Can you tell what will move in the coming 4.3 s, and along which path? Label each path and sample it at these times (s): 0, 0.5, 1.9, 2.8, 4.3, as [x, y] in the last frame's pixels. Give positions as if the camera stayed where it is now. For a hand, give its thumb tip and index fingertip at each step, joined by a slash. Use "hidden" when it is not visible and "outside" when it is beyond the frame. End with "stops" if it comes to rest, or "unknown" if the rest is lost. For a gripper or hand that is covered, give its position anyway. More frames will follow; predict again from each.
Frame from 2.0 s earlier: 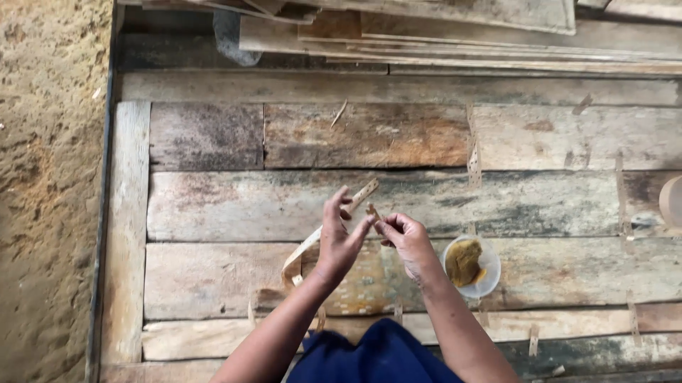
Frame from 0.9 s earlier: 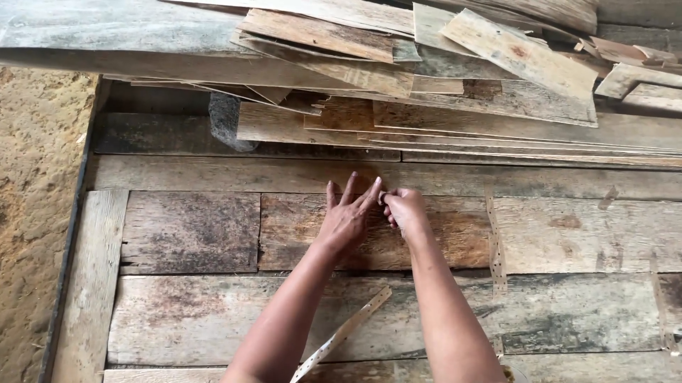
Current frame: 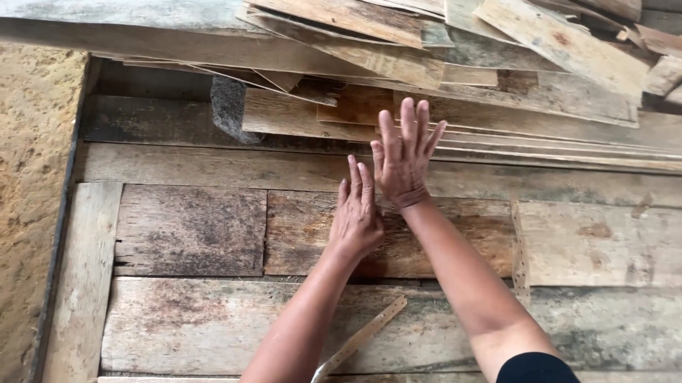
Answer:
long perforated brown paper tape strip: [357, 340] [357, 340] outside outside outside
left hand: [375, 212]/[360, 161] [374, 214]/[372, 166] [341, 364]/[339, 342] outside outside
right hand: [375, 139]/[383, 108] [388, 136]/[391, 122] outside outside [549, 329]/[546, 334]

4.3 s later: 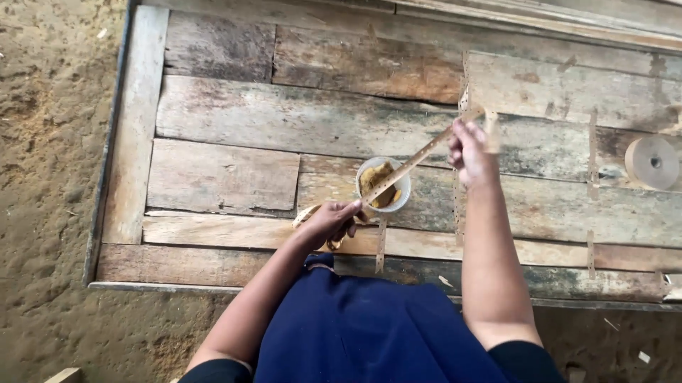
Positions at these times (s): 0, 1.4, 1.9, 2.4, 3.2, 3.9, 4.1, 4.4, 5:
long perforated brown paper tape strip: [368, 199] [340, 233] [356, 273] [332, 248] [294, 212] [280, 231] [245, 147] [202, 137] [231, 137]
clear plastic tub with yellow sponge: [384, 184] [370, 182] [380, 185] [417, 171] stops
left hand: [358, 204]/[363, 220] [341, 270]/[344, 322] [360, 327]/[349, 354] [287, 290]/[302, 276] [302, 153]/[314, 146] [278, 210]/[291, 202] [167, 139]/[170, 110] [308, 188]/[308, 144] [323, 138]/[323, 133]
right hand: [460, 104]/[461, 117] [370, 214]/[361, 181] [369, 218]/[370, 183] [408, 182]/[403, 174] [300, 197]/[299, 171] [447, 140]/[449, 133] [475, 145]/[471, 140] [340, 166]/[339, 180] [320, 202]/[319, 204]

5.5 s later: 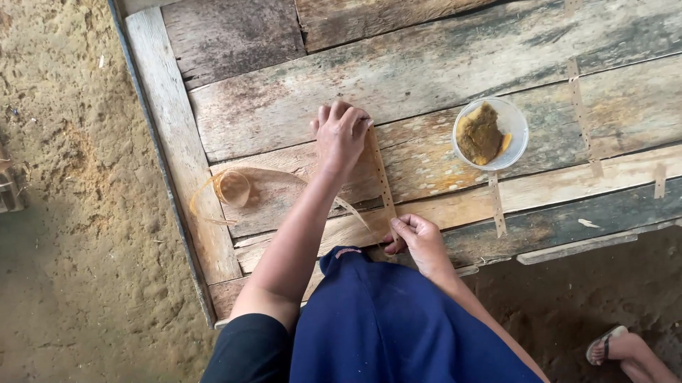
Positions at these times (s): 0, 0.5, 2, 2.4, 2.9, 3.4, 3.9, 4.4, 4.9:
long perforated brown paper tape strip: [272, 176] [272, 175] [266, 176] [260, 175] [258, 174] [254, 176] [255, 181] [247, 185] [251, 189]
left hand: [367, 120]/[364, 118] [371, 117]/[362, 116] [386, 162]/[379, 129] [382, 169]/[387, 150] [387, 189]/[382, 148] [388, 197]/[392, 165] [390, 211]/[391, 164] [388, 219]/[391, 166] [383, 177]/[382, 147]
right hand: [395, 220]/[392, 226] [394, 215]/[391, 225] [393, 215]/[392, 224] [393, 215]/[390, 226] [390, 213]/[388, 225] [386, 216]/[387, 225] [386, 222]/[388, 230] [385, 228]/[383, 240] [385, 216]/[383, 224]

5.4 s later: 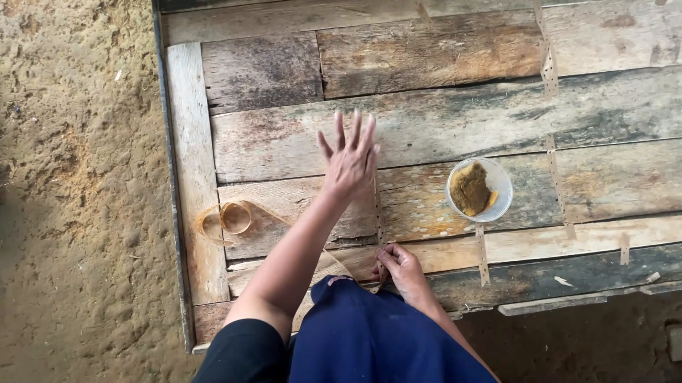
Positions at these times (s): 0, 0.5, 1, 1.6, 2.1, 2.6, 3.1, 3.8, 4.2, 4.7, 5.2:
long perforated brown paper tape strip: [256, 211] [254, 215] [254, 215] [262, 216] [286, 208] [337, 260] [289, 226] [284, 225] [289, 224] stops
left hand: [376, 144]/[372, 114] [420, 154]/[417, 121] [419, 160]/[416, 125] [427, 206]/[438, 181] [417, 216]/[416, 215] [381, 209]/[374, 214] [378, 200]/[374, 198] [375, 197]/[367, 184] [387, 223]/[387, 197] [386, 224]/[387, 197] [389, 236]/[387, 197]
right hand: [378, 251]/[376, 258] [380, 260]/[379, 264] [386, 257]/[382, 260] [406, 260]/[405, 251] [411, 229]/[414, 209] [386, 259]/[382, 268] [386, 255]/[384, 264] stops

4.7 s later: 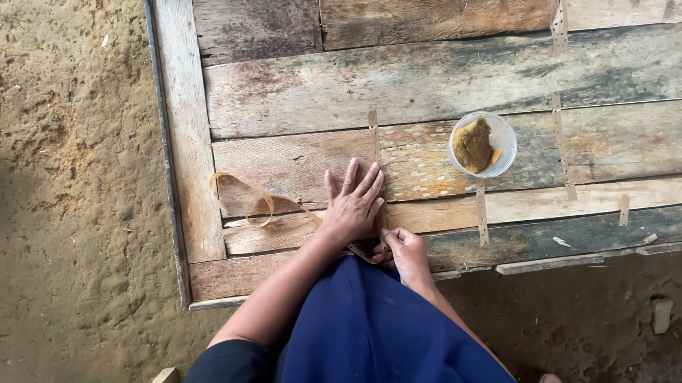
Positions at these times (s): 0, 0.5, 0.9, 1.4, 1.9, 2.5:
long perforated brown paper tape strip: [282, 200] [282, 199] [283, 199] [287, 205] [281, 232] [293, 224]
left hand: [382, 202]/[382, 174] [385, 214]/[383, 174] [386, 218]/[383, 174] [389, 212]/[382, 166] [410, 185]/[403, 152] [405, 157]/[397, 123]
right hand: [385, 232]/[383, 241] [384, 230]/[381, 241] [375, 232]/[375, 245] [390, 227]/[390, 233] [397, 278]/[395, 278] [385, 236]/[402, 228]

